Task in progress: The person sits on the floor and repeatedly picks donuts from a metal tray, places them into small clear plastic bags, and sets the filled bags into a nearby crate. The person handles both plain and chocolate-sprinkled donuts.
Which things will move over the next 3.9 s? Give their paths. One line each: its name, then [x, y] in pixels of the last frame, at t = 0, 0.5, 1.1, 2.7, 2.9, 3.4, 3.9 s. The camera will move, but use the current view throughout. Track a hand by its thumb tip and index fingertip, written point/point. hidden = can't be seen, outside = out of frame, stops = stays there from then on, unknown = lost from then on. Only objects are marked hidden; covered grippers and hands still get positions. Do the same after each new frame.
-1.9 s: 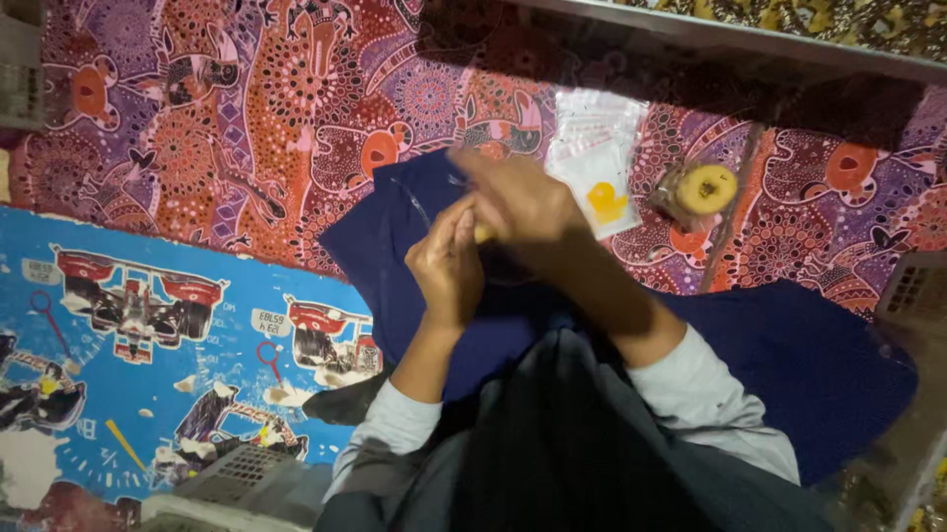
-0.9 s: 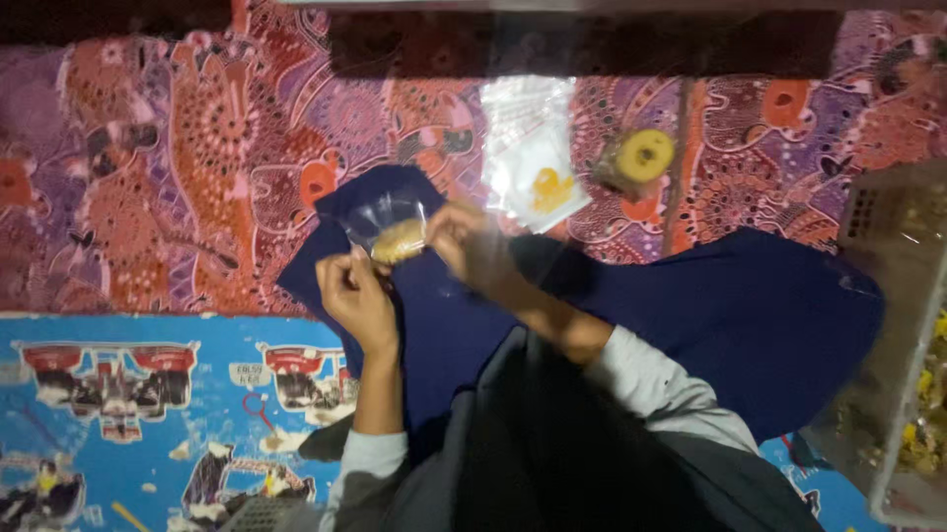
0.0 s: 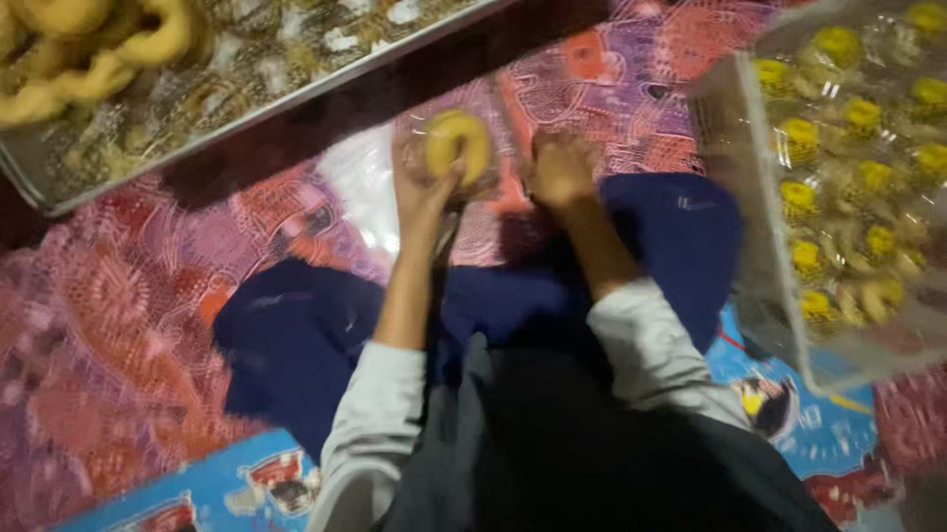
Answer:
bagged sprinkled donut: [456, 145] [902, 233] [896, 243] hidden hidden hidden hidden
clear plastic bag with yellow logo: hidden hidden hidden [416, 243] [415, 243] [354, 248] [319, 253]
left hand: [461, 169]/[425, 130] [547, 223]/[574, 140] [547, 191]/[538, 148] [393, 232]/[386, 226] [402, 231]/[400, 224] [329, 221]/[300, 200] [261, 229]/[249, 217]
right hand: [515, 146]/[530, 129] [934, 249]/[913, 230] [919, 237]/outside [851, 256]/[854, 250] [570, 221]/[573, 209] [354, 250]/[344, 226] [318, 242]/[303, 228]

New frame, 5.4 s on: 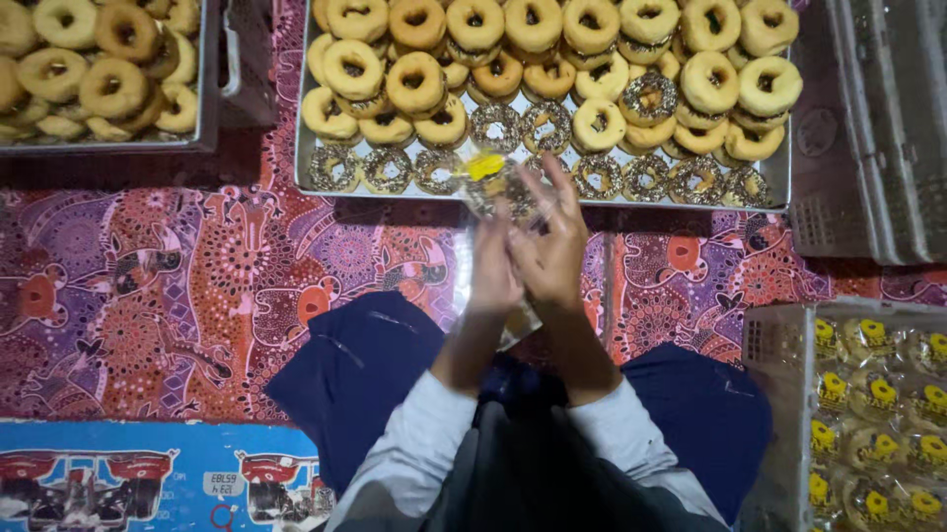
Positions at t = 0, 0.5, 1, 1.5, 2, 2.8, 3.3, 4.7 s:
clear plastic bag with yellow logo: [496, 180] [426, 354] [386, 388] [389, 382] [384, 359] [385, 318] [522, 297] [574, 299]
chocolate-sprinkled donut: [511, 195] [422, 356] [385, 388] [387, 383] [377, 365] [379, 322] [522, 295] [574, 299]
clear plastic bag with yellow logo: hidden hidden [467, 323] [467, 323] [467, 323] [467, 323] hidden [514, 223]
chocolate-sprinkled donut: [648, 99] [648, 99] [648, 99] hidden hidden hidden hidden [640, 182]
left hand: [486, 203]/[497, 170] [402, 348]/[410, 339] [364, 364]/[371, 353] [363, 357]/[373, 346] [347, 360]/[356, 346] [345, 357]/[350, 361] [488, 310]/[487, 312] [488, 198]/[477, 191]
right hand: [505, 226]/[522, 172] [437, 346]/[445, 336] [382, 370]/[380, 365] [382, 371]/[371, 358] [426, 348]/[420, 313] [419, 318]/[424, 321] [528, 303]/[532, 295] [607, 169]/[626, 168]

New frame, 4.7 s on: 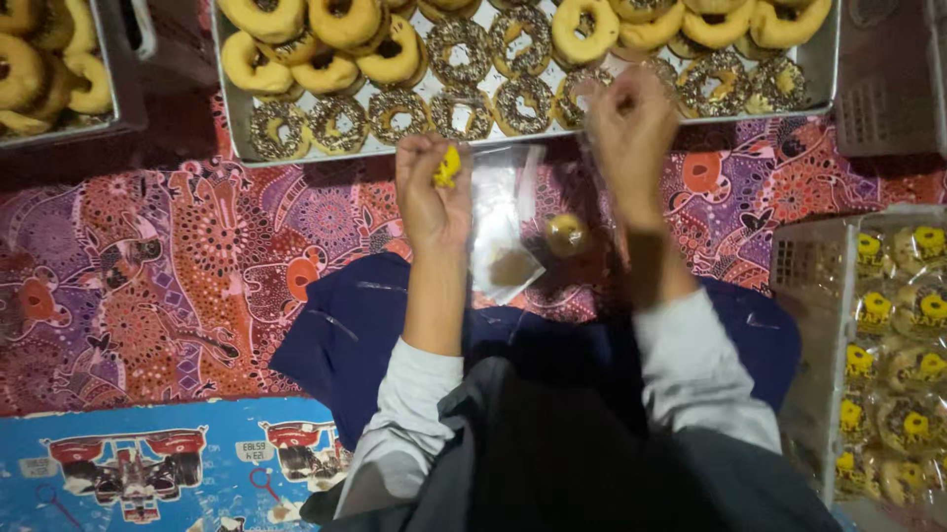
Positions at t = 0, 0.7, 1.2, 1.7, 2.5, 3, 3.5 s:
clear plastic bag with yellow logo: [471, 174] [451, 151] [455, 184] [390, 320] [359, 352] [359, 333] [368, 343]
chocolate-sprinkled donut: [629, 98] [477, 209] [463, 239] [353, 394] [309, 405] [325, 374] [338, 377]
left hand: [442, 143]/[428, 137] [423, 119]/[406, 91] [502, 244]/[442, 217] [415, 326]/[418, 312] [359, 343]/[363, 333] [324, 343]/[336, 322] [346, 329]/[356, 324]
right hand: [583, 88]/[607, 84] [508, 215]/[521, 160] [494, 230]/[498, 161] [431, 313]/[418, 286] [377, 310]/[365, 281] [390, 328]/[383, 317] [378, 323]/[376, 314]

